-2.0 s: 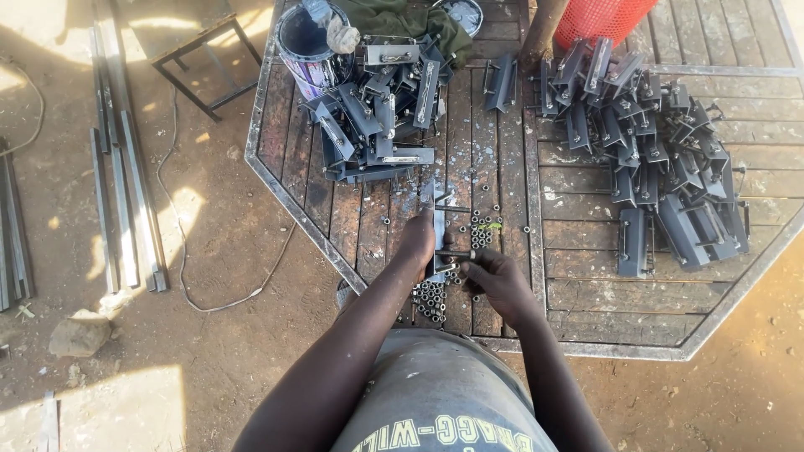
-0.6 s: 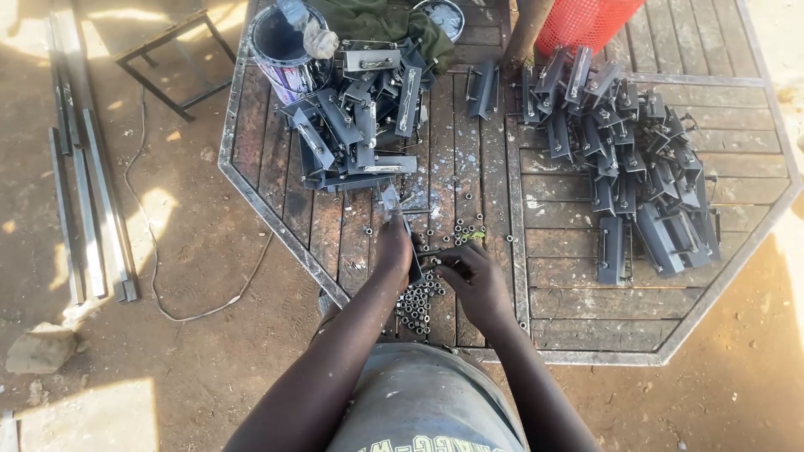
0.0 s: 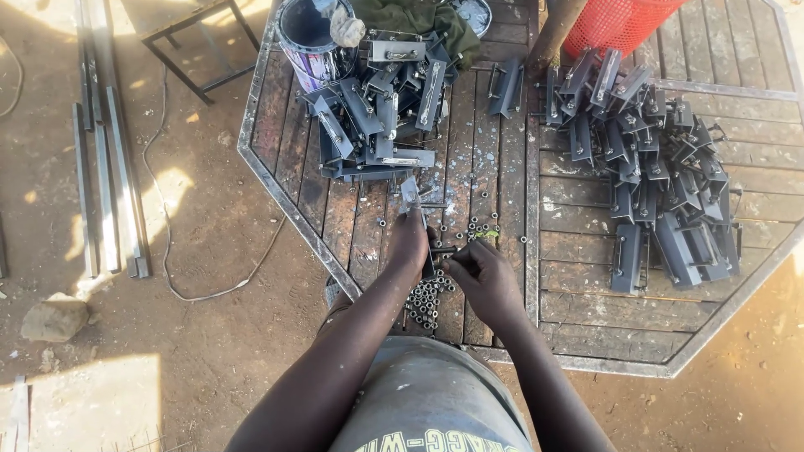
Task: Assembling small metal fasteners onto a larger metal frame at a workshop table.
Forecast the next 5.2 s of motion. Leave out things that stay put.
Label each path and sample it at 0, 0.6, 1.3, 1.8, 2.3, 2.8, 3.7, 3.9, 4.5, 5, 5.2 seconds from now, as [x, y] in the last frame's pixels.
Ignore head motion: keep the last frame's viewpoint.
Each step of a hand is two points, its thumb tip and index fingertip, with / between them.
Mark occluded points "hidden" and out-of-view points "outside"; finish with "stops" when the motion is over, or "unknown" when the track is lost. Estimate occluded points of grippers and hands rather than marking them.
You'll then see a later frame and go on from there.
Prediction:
gray angle bracket with bolts: [420, 230] [427, 230] [435, 231] [436, 234] [429, 236] [442, 240] [448, 242] stops
left hand: [418, 212]/[428, 223] [424, 210]/[438, 224] [430, 210]/[441, 223] [433, 217]/[443, 230] [424, 215]/[437, 227] [456, 223]/[452, 228] [449, 223]/[459, 235] [449, 225]/[458, 237] [459, 223]/[462, 238] stops
right hand: [448, 263]/[454, 263] [462, 258]/[463, 269] [452, 276]/[464, 244] [458, 268]/[465, 277] [524, 331]/[536, 327] [511, 252]/[514, 251] [496, 234]/[500, 233] [495, 236]/[496, 225] [507, 223]/[493, 243] [506, 222]/[487, 245] [499, 231]/[491, 244]

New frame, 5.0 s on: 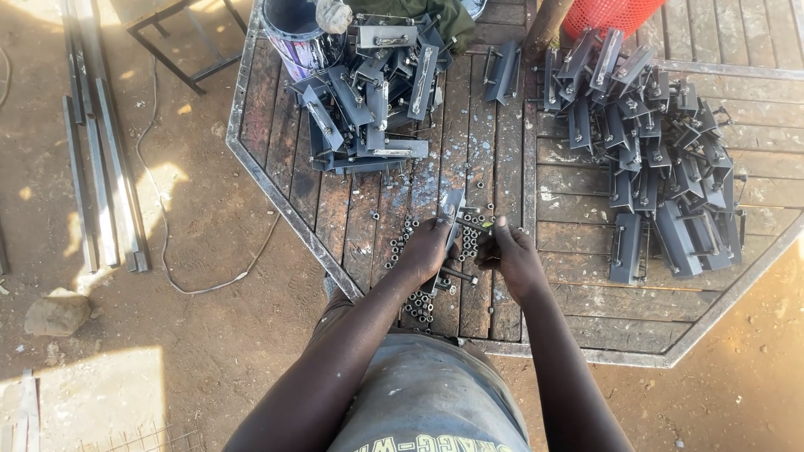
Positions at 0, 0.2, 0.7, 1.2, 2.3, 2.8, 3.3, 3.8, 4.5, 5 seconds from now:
gray angle bracket with bolts: [443, 239] [443, 239] [446, 236] [452, 224] [446, 231] [449, 232] [451, 231] [461, 225] [466, 218] [467, 211]
small steel hex nut: [520, 230] [520, 230] [520, 230] [522, 228] [483, 202] hidden hidden hidden hidden hidden
left hand: [450, 214]/[455, 234] [449, 214]/[453, 232] [456, 209]/[460, 230] [485, 188]/[467, 207] [457, 211]/[454, 229] [462, 216]/[462, 232] [462, 215]/[458, 231] [470, 205]/[465, 222] [474, 202]/[468, 213] [476, 189]/[470, 203]
right hand: [499, 216]/[480, 240] [492, 226]/[484, 239] [512, 214]/[485, 242] [519, 234]/[525, 231] [484, 208]/[488, 202] [508, 196]/[495, 211] [489, 211]/[505, 196] [498, 200]/[503, 215] [494, 192]/[494, 201] [508, 216]/[500, 186]

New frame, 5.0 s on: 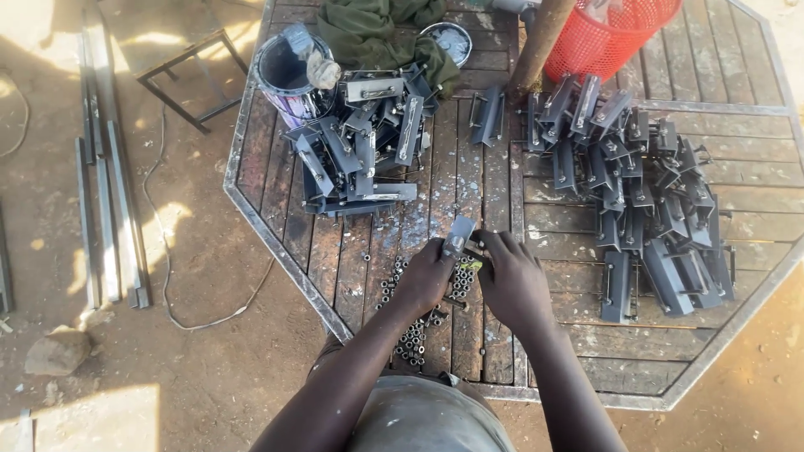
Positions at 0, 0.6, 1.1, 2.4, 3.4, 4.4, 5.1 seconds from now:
gray angle bracket with bolts: [451, 256] [445, 256] [424, 229] [394, 120] stops
gray angle bracket with bolts: [487, 117] [487, 117] [487, 117] [488, 107] [413, 263] [418, 266] [412, 285]
left hand: [454, 241]/[452, 251] [450, 241]/[455, 253] [434, 220]/[428, 228] [442, 204]/[441, 198] [414, 234]/[414, 242] [404, 227]/[431, 243] [387, 258]/[413, 265]
right hand: [485, 267]/[477, 238] [499, 266]/[484, 251] [473, 261]/[475, 241] [474, 118]/[504, 107] [461, 263]/[453, 244] [471, 273]/[467, 266] [452, 289]/[449, 281]

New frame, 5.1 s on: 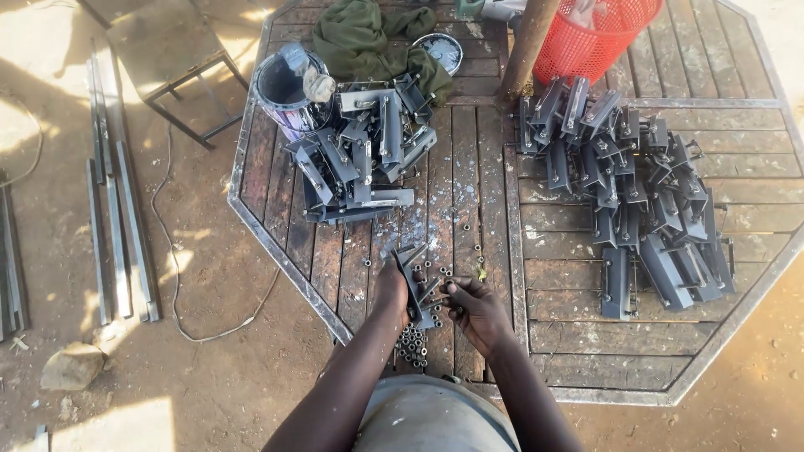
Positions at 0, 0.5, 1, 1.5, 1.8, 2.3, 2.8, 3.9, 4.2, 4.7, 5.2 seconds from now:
right hand: [451, 289]/[448, 281] [442, 307]/[445, 302] [440, 311]/[439, 301] [438, 309]/[437, 312] [438, 312]/[440, 314] [440, 306]/[432, 310] [442, 307]/[434, 319] [441, 310]/[447, 313] [438, 315]/[439, 305] [440, 313]/[435, 306] [443, 299]/[435, 309]

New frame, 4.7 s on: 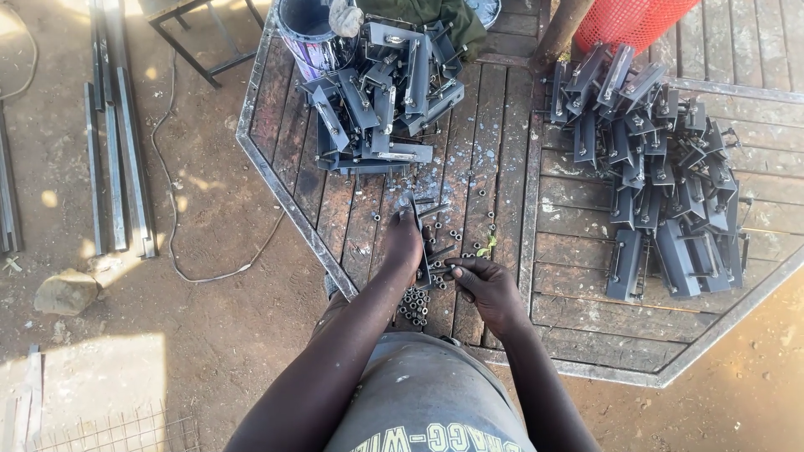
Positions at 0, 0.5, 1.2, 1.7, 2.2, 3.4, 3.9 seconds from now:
gray angle bracket with bolts: [420, 241] [423, 242] [419, 241] [421, 240] [426, 237] [419, 265] [406, 276]
left hand: [404, 213]/[419, 217] [409, 215]/[422, 218] [405, 213]/[420, 216] [406, 211]/[421, 215] [410, 207]/[428, 215] [403, 236]/[418, 238] [398, 243]/[413, 257]
right hand: [453, 271]/[449, 264] [459, 257]/[449, 266] [454, 267]/[442, 266] [451, 275]/[449, 263] [463, 254]/[448, 276] [445, 293]/[441, 302] [421, 297]/[417, 314]

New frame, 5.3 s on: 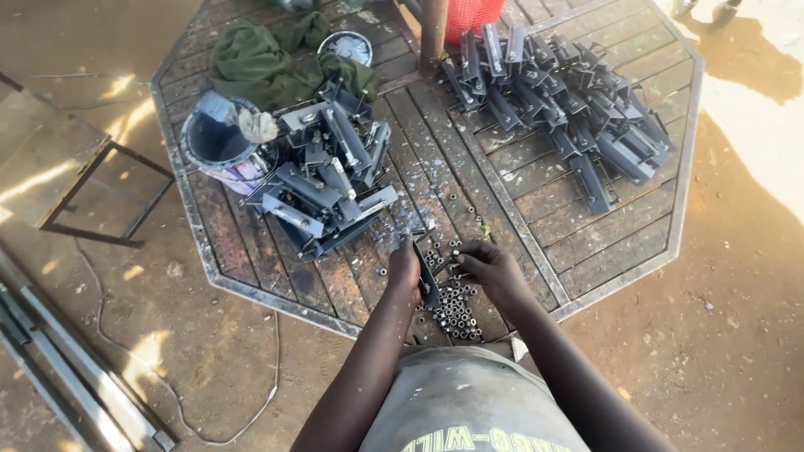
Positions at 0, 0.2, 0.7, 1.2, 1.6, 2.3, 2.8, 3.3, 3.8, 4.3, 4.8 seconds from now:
gray angle bracket with bolts: [422, 270] [432, 267] [423, 274] [423, 269] [426, 266] [434, 270] [436, 267] [435, 265] [436, 265] [435, 256] [448, 258]
left hand: [410, 236]/[417, 249] [415, 237]/[415, 249] [405, 242]/[405, 254] [410, 239]/[407, 249] [412, 235]/[408, 245] [429, 235]/[423, 248] [434, 232]/[427, 245] [431, 230]/[426, 244] [434, 230]/[427, 245] [421, 223]/[426, 234] [440, 230]/[447, 229]
right hand: [456, 259]/[456, 250] [459, 262]/[460, 252] [453, 267]/[455, 258] [450, 246]/[453, 268] [448, 266]/[453, 262] [459, 261]/[474, 278] [459, 265]/[467, 276] [457, 267]/[465, 278] [463, 262]/[474, 284] [512, 227]/[501, 232] [502, 217]/[489, 213]

